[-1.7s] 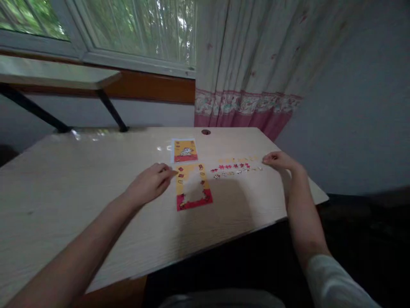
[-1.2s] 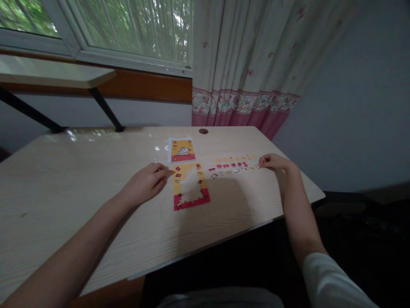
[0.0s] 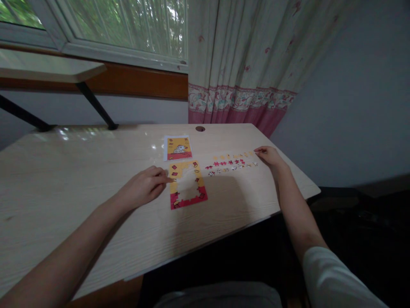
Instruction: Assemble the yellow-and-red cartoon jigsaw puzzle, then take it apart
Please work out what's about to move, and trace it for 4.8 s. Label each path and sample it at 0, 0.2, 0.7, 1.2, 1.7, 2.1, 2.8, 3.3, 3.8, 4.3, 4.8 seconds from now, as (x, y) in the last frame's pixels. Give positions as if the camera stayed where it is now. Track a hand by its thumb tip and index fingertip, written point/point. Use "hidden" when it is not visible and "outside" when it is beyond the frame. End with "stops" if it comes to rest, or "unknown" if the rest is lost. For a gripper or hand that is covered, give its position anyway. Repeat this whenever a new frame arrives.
yellow puzzle piece: (246, 154) (246, 154) (246, 153) (246, 154) (247, 155) (248, 157) (238, 154) (194, 167) (181, 175) (180, 176) (184, 178)
right hand: (257, 153)/(255, 152) (256, 153)/(253, 152) (246, 156)/(245, 154) (246, 158)/(245, 153) (245, 158)/(246, 156) (249, 161)/(248, 157) (241, 154)/(240, 151) (196, 172)/(193, 167) (181, 179)/(181, 175) (181, 178)/(180, 177) (190, 171)/(188, 171)

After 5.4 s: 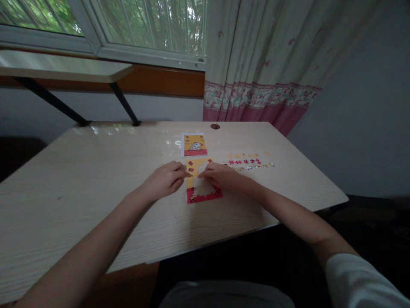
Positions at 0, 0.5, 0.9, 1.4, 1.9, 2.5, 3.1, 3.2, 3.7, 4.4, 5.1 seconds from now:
left hand: (182, 178)/(189, 178) (181, 176)/(191, 174) (188, 182)/(189, 172) (190, 184)/(190, 169) (190, 183)/(189, 169) (190, 188)/(190, 170) (189, 185)/(189, 170) (189, 183)/(189, 170) (188, 182)/(189, 170) (186, 179)/(186, 172) (185, 178)/(186, 172)
right hand: (206, 178)/(200, 179) (216, 179)/(210, 176) (217, 181)/(211, 173) (216, 180)/(211, 174) (217, 179)/(211, 174) (217, 184)/(210, 174) (217, 183)/(211, 173) (217, 183)/(211, 174) (222, 174)/(217, 167) (267, 152)/(270, 154) (264, 154)/(262, 155)

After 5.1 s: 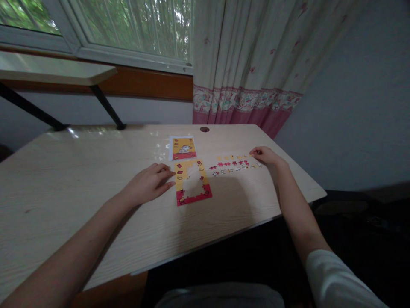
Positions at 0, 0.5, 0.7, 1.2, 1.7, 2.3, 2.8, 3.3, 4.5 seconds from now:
left hand: (173, 183)/(175, 176) (173, 182)/(174, 176) (173, 182)/(174, 175) (173, 182)/(175, 176) (172, 181)/(174, 177) (180, 195)/(175, 172) (178, 196)/(174, 172) stops
right hand: (253, 156)/(250, 156) (258, 156)/(257, 156) (260, 158)/(261, 157) stops

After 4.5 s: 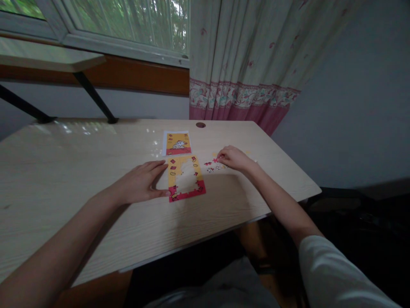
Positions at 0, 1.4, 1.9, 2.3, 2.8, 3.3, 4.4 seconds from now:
red puzzle piece: (216, 160) (216, 161) (178, 190) (178, 190) (178, 190) (179, 189) (216, 161)
right hand: (220, 160)/(220, 160) (217, 162)/(217, 161) (180, 192)/(181, 190) (179, 191)/(180, 191) (180, 191)/(181, 191) (180, 197)/(184, 192) (227, 161)/(225, 158)

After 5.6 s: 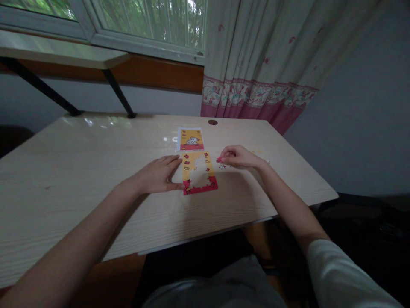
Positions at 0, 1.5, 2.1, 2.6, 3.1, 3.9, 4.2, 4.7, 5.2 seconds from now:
red puzzle piece: (219, 159) (193, 186) stops
right hand: (220, 162)/(221, 162) (196, 189)/(191, 191) (200, 188)/(197, 188) (208, 180)/(208, 182) (213, 182)/(208, 171) (214, 182)/(209, 169) (214, 182)/(209, 169) (220, 172)/(215, 165) (248, 150)/(247, 152)

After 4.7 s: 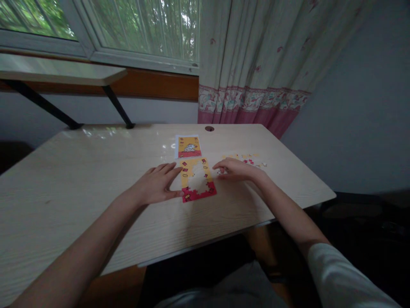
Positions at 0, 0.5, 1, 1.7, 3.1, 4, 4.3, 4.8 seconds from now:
red puzzle piece: (226, 163) (226, 163) (227, 163) (226, 164) (199, 189) stops
right hand: (219, 178)/(214, 170) (245, 155)/(244, 156) (228, 165)/(228, 163) (227, 164)/(228, 164) (200, 189)/(202, 189) (202, 189)/(204, 190) (212, 176)/(215, 176) (212, 185)/(209, 177)

